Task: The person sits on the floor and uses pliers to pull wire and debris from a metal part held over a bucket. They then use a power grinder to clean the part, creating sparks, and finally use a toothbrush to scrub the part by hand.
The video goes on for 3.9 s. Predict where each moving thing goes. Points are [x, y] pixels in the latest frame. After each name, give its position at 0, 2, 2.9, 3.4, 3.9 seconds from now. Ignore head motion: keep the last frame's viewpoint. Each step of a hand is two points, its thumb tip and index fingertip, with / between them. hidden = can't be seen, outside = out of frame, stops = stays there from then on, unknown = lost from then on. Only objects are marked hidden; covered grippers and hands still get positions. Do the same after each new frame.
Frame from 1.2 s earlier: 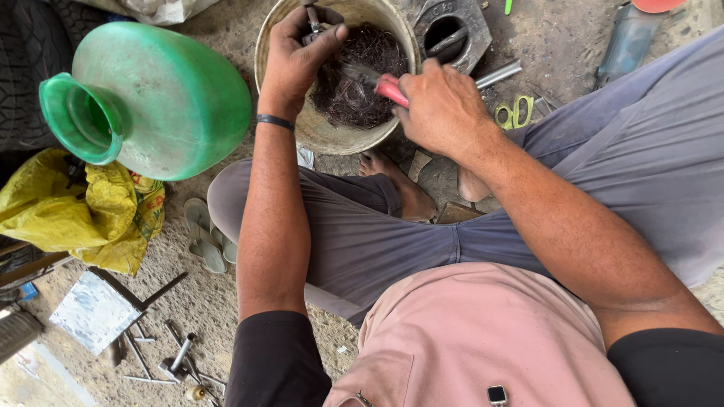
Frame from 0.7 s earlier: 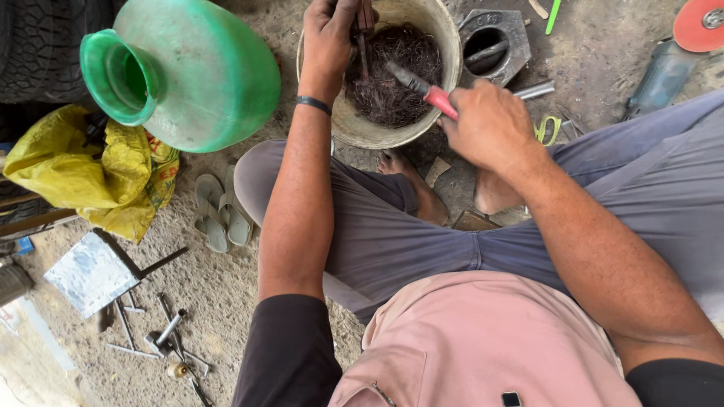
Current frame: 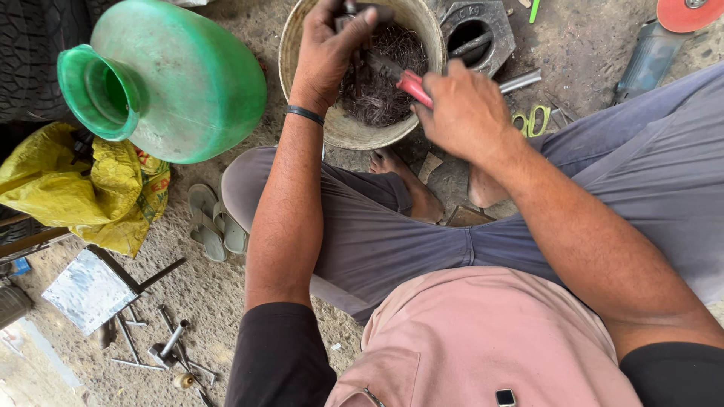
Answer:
red-handled pliers: [407, 81] [442, 57] [466, 100] [462, 83] [516, 56]
dark armature with long shaft: [360, 16] hidden [218, 46] hidden hidden
right hand: [420, 115]/[432, 92] [467, 110]/[475, 91] [445, 93]/[444, 79] [457, 96]/[462, 88] [510, 76]/[516, 84]

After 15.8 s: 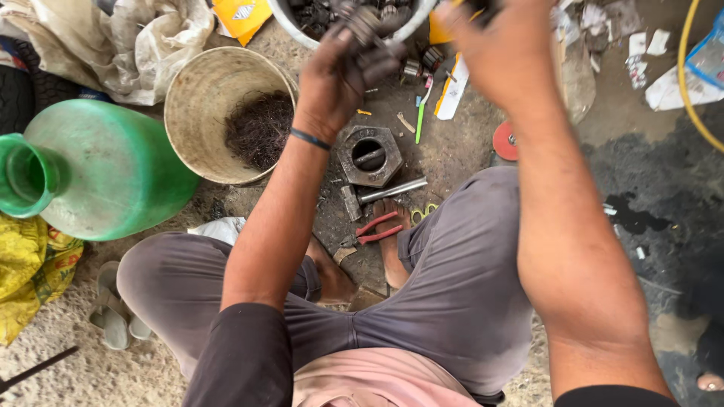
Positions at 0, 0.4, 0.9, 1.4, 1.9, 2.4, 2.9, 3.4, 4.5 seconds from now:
ribbed metal armature: [364, 34] [351, 56] [339, 37] [343, 31] [307, 67] [299, 101] [300, 102] [308, 105] [307, 107]
left hand: [344, 33]/[368, 14] [345, 74]/[366, 57] [297, 107]/[310, 82] [254, 136]/[260, 130] [296, 118]/[290, 86] [299, 120]/[277, 91] [300, 124]/[274, 93] [306, 127]/[280, 95] [307, 125]/[284, 92]
right hand: [430, 34]/[441, 3] [358, 68]/[364, 49] [347, 53]/[346, 26] [349, 43]/[347, 12] [309, 85]/[314, 35] [329, 105]/[321, 84] [334, 103]/[328, 82] [342, 105]/[333, 86] [340, 106]/[334, 89]

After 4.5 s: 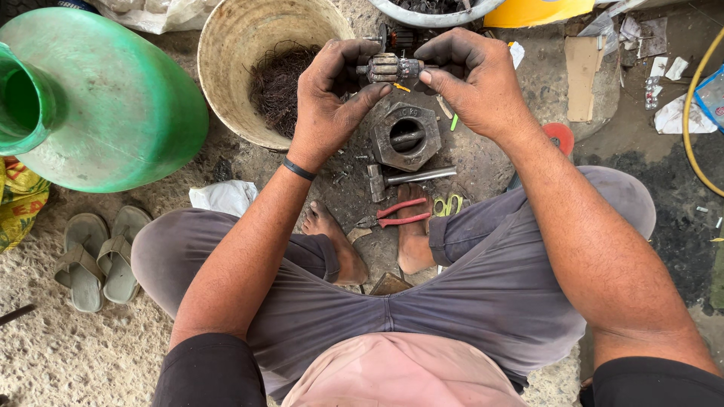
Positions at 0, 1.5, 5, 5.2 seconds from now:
ribbed metal armature: [391, 69] [404, 76] [417, 108] [414, 155]
left hand: [389, 89]/[377, 46] [393, 92]/[387, 77] [402, 133]/[395, 104] [378, 169]/[379, 143]
right hand: [424, 75]/[422, 55] [435, 58]/[430, 55] [580, 151]/[580, 154] [576, 214]/[576, 221]

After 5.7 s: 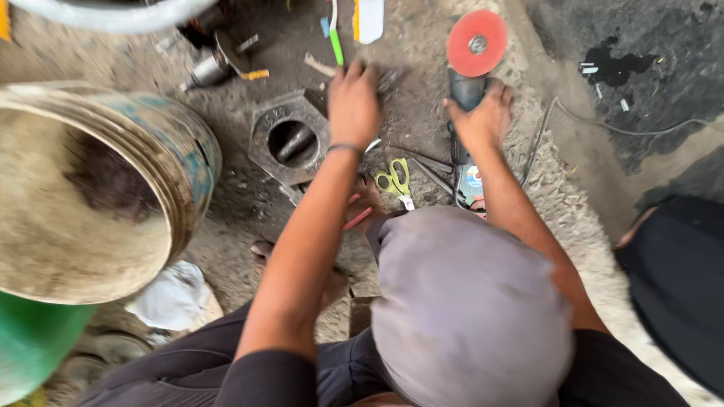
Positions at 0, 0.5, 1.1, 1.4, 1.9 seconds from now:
ribbed metal armature: [385, 81] [398, 69] [398, 69] [398, 69] [399, 80]
angle grinder with red disc: [468, 93] [477, 78] [473, 111] [458, 118] [445, 120]
left hand: [371, 95]/[372, 75] [444, 151]/[434, 109] [447, 202]/[450, 157] [439, 197]/[449, 164] [389, 87]/[394, 64]
right hand: [447, 104]/[489, 82] [460, 80]/[496, 63] [468, 111]/[474, 94] [457, 116]/[467, 107] [432, 135]/[454, 119]

